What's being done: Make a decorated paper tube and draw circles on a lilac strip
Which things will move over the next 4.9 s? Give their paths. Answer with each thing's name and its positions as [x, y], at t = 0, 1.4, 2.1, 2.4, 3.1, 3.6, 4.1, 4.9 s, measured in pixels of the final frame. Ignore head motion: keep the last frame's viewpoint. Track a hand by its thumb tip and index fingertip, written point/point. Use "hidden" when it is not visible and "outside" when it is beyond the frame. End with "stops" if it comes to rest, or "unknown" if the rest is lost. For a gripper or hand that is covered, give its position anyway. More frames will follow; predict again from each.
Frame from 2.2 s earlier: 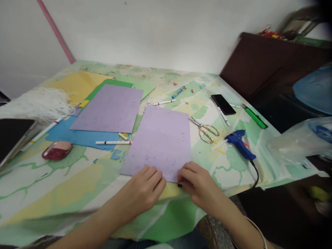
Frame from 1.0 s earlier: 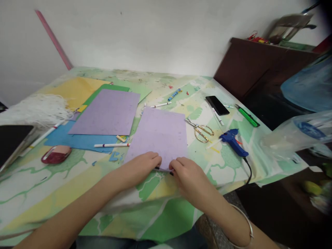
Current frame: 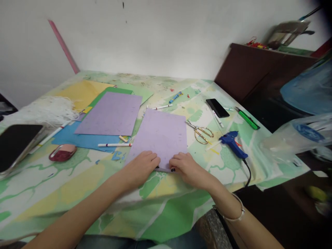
left hand: [152, 165]/[156, 170] [159, 170]/[161, 169] [156, 158]/[157, 162] [156, 156]/[157, 160] [157, 155]/[158, 158] [154, 162]/[160, 159] stops
right hand: [175, 166]/[172, 172] [170, 163]/[167, 168] [174, 160]/[171, 162] [173, 160]/[172, 161] [172, 159]/[177, 158] [178, 160]/[179, 161] [182, 159]/[179, 163] [183, 158]/[178, 160]

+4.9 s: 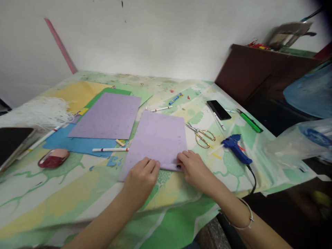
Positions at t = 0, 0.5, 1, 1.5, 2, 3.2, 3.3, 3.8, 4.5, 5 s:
lilac paper sheet: [158, 141] [157, 143] [157, 141] [158, 142] [158, 142] [156, 142] [156, 143] [156, 144] [155, 152] [163, 148]
left hand: [153, 169]/[158, 166] [154, 168]/[159, 164] [158, 172]/[169, 165] [163, 170]/[169, 165] [155, 170]/[164, 164] [169, 183]/[164, 166] [168, 183]/[164, 166] [151, 186]/[155, 171] [140, 197]/[150, 192] [147, 202]/[156, 192]
right hand: [184, 164]/[179, 166] [179, 165]/[176, 169] [180, 164]/[177, 169] [179, 165]/[175, 167] [183, 169]/[176, 166] [183, 167]/[175, 164] [182, 168]/[177, 163] [185, 175]/[177, 171] [204, 167]/[198, 162] [206, 142]/[206, 142]

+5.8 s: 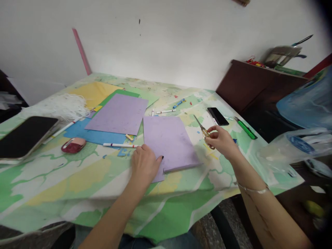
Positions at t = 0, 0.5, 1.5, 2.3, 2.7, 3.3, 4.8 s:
lilac paper sheet: [167, 144] [169, 143] hidden [163, 136] [163, 135] [173, 150] [171, 151]
gold-handled scissors: [205, 132] [202, 196] [178, 207] [178, 209] [180, 211] [180, 212] [185, 218]
right hand: [205, 140]/[206, 135] [193, 201]/[196, 199] [169, 213]/[173, 217] [169, 216]/[169, 216] [170, 214]/[167, 214] [167, 214]/[167, 215] [165, 206]/[162, 203]

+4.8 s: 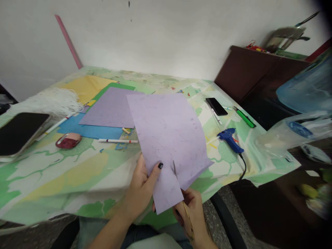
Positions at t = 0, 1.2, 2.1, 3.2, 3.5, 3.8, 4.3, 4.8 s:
lilac paper sheet: [169, 140] [167, 133] [166, 136] [161, 145] [161, 143] [161, 138] stops
gold-handled scissors: [184, 203] [182, 200] [181, 197] [214, 149] stops
left hand: [161, 161]/[153, 145] [162, 161]/[153, 145] [161, 160]/[153, 145] [159, 184]/[163, 170] [158, 179]/[162, 168] [157, 157]/[156, 156] [157, 150]/[154, 154] [157, 150]/[154, 152]
right hand: [164, 194]/[162, 191] [163, 193]/[162, 195] [163, 189]/[161, 193] [200, 164]/[200, 154] [195, 165]/[193, 166] [191, 148]/[192, 148] [187, 149]/[188, 135] [186, 149]/[187, 143]

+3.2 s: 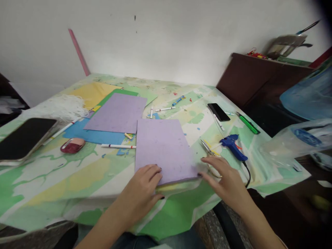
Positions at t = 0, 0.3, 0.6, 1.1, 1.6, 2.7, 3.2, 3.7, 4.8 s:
lilac paper sheet: [162, 151] [162, 149] [162, 144] stops
left hand: [159, 192]/[163, 178] [159, 187]/[162, 175] [157, 164]/[156, 162] [158, 156]/[154, 160] [158, 156]/[155, 158] [156, 164]/[174, 161] [154, 153]/[156, 142] [160, 157]/[164, 150] [171, 174]/[178, 160]
right hand: [202, 171]/[202, 161] [196, 172]/[194, 173] [192, 155]/[193, 155] [189, 156]/[189, 141] [187, 156]/[188, 149] stops

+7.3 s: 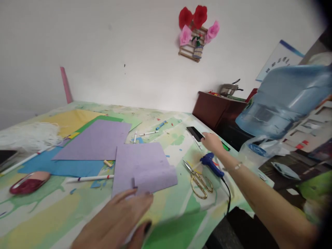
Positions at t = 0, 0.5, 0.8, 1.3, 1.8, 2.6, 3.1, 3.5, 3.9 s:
lilac paper sheet: [141, 169] [141, 169] [141, 169] [139, 173] [139, 176] [139, 177] [138, 175] [138, 175] [145, 176]
gold-handled scissors: [197, 178] [197, 178] [197, 178] [197, 178] [197, 178] [197, 178] [195, 177] [187, 159] [186, 161]
green utility knife: [225, 146] [214, 138] [215, 133] [205, 166] [208, 201] [197, 176] [189, 167] [185, 149] [205, 200]
right hand: [200, 141]/[202, 139] [215, 142]/[219, 141] [213, 133]/[215, 132] [207, 163]/[211, 176] [211, 209]/[214, 203] [203, 187]/[204, 189] [196, 177]/[199, 176] [189, 156]/[192, 155] [209, 206]/[205, 197]

